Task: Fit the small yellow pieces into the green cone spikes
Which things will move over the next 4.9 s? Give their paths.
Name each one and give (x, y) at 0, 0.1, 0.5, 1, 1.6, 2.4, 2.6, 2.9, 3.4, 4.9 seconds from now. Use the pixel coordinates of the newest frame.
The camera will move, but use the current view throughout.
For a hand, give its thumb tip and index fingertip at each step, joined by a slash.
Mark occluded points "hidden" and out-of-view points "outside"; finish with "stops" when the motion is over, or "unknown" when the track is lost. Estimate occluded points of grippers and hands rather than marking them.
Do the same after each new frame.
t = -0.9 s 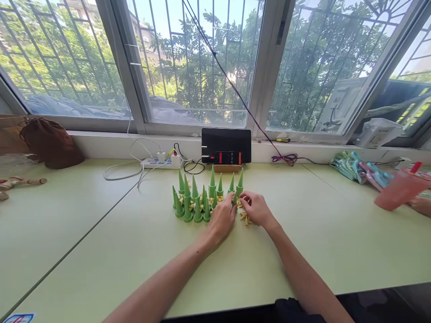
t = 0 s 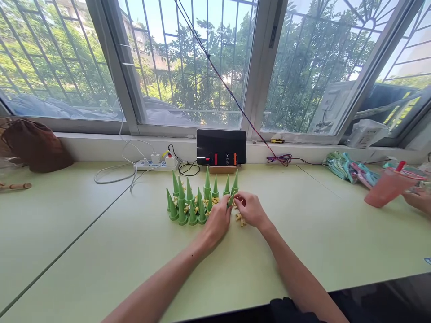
green cone spike: (231, 198) (231, 199) (228, 200) (227, 201) (228, 204) (227, 205) (227, 205) (229, 203) (248, 193) (251, 188)
left hand: (231, 207)/(235, 198) (230, 207)/(234, 198) (229, 208)/(231, 198) (229, 203)/(228, 201) (240, 222)/(241, 229) (237, 221)/(236, 228) (235, 221)/(236, 227) (234, 216)/(235, 224) (240, 219)/(236, 229) (223, 209)/(227, 208)
right hand: (236, 199)/(232, 203) (236, 198)/(233, 201) (237, 196)/(235, 200) (240, 196)/(237, 198) (232, 196)/(230, 194) (229, 200)/(228, 199) (230, 200)/(229, 200) (232, 197)/(231, 198) (251, 186)/(250, 187) (239, 195)/(239, 201)

